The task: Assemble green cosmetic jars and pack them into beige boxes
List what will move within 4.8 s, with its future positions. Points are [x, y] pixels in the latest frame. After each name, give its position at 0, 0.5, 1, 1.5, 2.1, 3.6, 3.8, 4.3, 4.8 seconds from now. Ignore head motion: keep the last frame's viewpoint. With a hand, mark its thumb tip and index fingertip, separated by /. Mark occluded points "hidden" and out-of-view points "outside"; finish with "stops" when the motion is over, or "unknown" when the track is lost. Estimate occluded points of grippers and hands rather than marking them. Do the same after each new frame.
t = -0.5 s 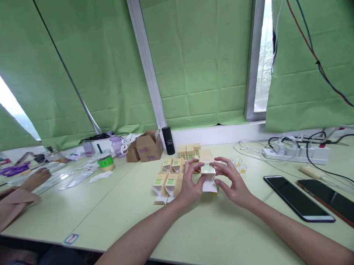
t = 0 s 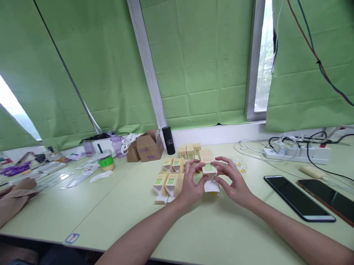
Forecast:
left hand: [207, 175]/[206, 166] [212, 185]/[208, 162] [216, 189]/[207, 161] [210, 178]/[206, 163] [207, 175]/[205, 164] stops

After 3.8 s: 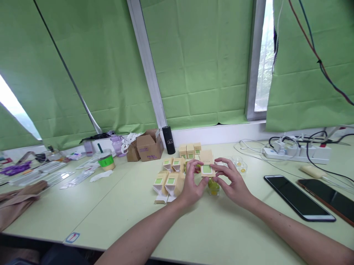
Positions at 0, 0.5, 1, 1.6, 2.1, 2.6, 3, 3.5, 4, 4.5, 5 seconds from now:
beige cardboard box with green label: [207, 164] [208, 164] [207, 163] [202, 162] [200, 162] [205, 175] [208, 178] [209, 179] [209, 179] [210, 180] [213, 185]
assembled green cosmetic jar: [213, 187] [213, 187] [213, 187] [213, 187] [214, 186] [219, 179] [221, 178] [221, 178] [221, 178] [222, 164] [214, 166]
left hand: [209, 177]/[204, 165] [209, 175]/[205, 165] [208, 175]/[204, 164] [203, 170]/[198, 159] [202, 169]/[196, 161] [204, 181]/[201, 169] [205, 176]/[201, 167] [202, 171]/[202, 167] [200, 178]/[201, 164] [200, 178]/[202, 165] [203, 182]/[205, 167]
right hand: [216, 176]/[210, 166] [217, 175]/[211, 167] [215, 175]/[211, 164] [214, 181]/[208, 166] [215, 183]/[207, 174] [219, 182]/[219, 176] [221, 182]/[220, 177] [220, 182]/[221, 177] [223, 183]/[219, 177] [224, 166]/[223, 158] [219, 170]/[216, 159]

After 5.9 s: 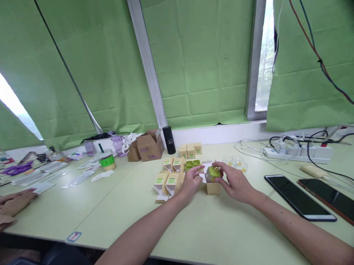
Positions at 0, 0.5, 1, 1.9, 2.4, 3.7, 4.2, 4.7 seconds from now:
assembled green cosmetic jar: [213, 174] [212, 176] [212, 177] [212, 180] stops
left hand: [203, 181]/[206, 167] [203, 181]/[206, 167] [203, 181]/[206, 166] [204, 180]/[206, 167] [202, 179]/[205, 167] [208, 175]/[204, 167] [209, 177]/[204, 168] [210, 177]/[204, 169]
right hand: [217, 178]/[213, 167] [216, 180]/[213, 173] [215, 173]/[213, 175] [213, 175]/[211, 178] [220, 169]/[216, 170] [222, 177]/[217, 168] stops

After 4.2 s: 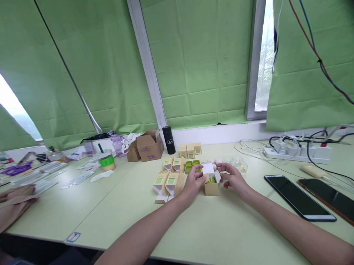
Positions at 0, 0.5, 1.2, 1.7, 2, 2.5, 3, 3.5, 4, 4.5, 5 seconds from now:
right hand: [221, 177]/[217, 167] [220, 177]/[216, 167] [213, 175]/[214, 169] [211, 177]/[212, 170] [211, 177]/[212, 170] [211, 177]/[212, 170] [216, 173]/[214, 168] [214, 176]/[214, 171] [215, 180]/[215, 180] [218, 184]/[215, 182] [219, 185]/[216, 186]

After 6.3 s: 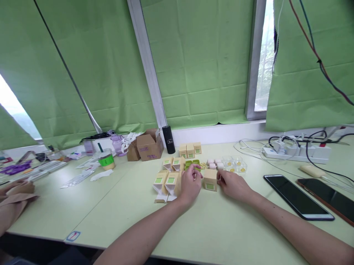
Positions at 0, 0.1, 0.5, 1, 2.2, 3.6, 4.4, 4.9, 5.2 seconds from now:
beige cardboard box with green label: [210, 180] [210, 180] [212, 179] [213, 173] hidden [201, 149] [199, 151] stops
left hand: [201, 173]/[201, 170] [200, 174]/[202, 170] [210, 183]/[215, 169] [209, 176]/[211, 171] [207, 160]/[206, 153] [209, 159]/[206, 152] [192, 175]/[196, 177] [194, 175]/[197, 177] [192, 177]/[197, 178]
right hand: [222, 181]/[220, 181] [222, 182]/[220, 183] [222, 181]/[220, 183] [222, 181]/[221, 182] [223, 181]/[219, 179] [223, 182]/[220, 179] [219, 181]/[217, 179] [218, 182]/[216, 176] [218, 181]/[216, 175]

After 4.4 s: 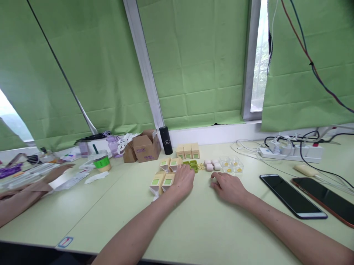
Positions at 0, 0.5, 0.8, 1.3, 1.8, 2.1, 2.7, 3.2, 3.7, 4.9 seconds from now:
green square jar cap: hidden [196, 172] [197, 175] [206, 177] [208, 172] stops
left hand: [188, 176]/[192, 179] [191, 177]/[194, 179] [188, 178]/[194, 179] [196, 184]/[202, 184] [198, 177]/[203, 170] [199, 175]/[204, 168] [201, 174]/[204, 167] [204, 174]/[204, 167] [204, 172]/[203, 169] [200, 175]/[205, 164]
right hand: [215, 183]/[214, 180] [214, 183]/[213, 178] [214, 183]/[212, 177] [212, 181]/[210, 171] [214, 176]/[210, 166] [213, 175]/[211, 165] [214, 174]/[212, 165] [214, 171]/[213, 164] [211, 177]/[211, 163] [210, 176]/[210, 167]

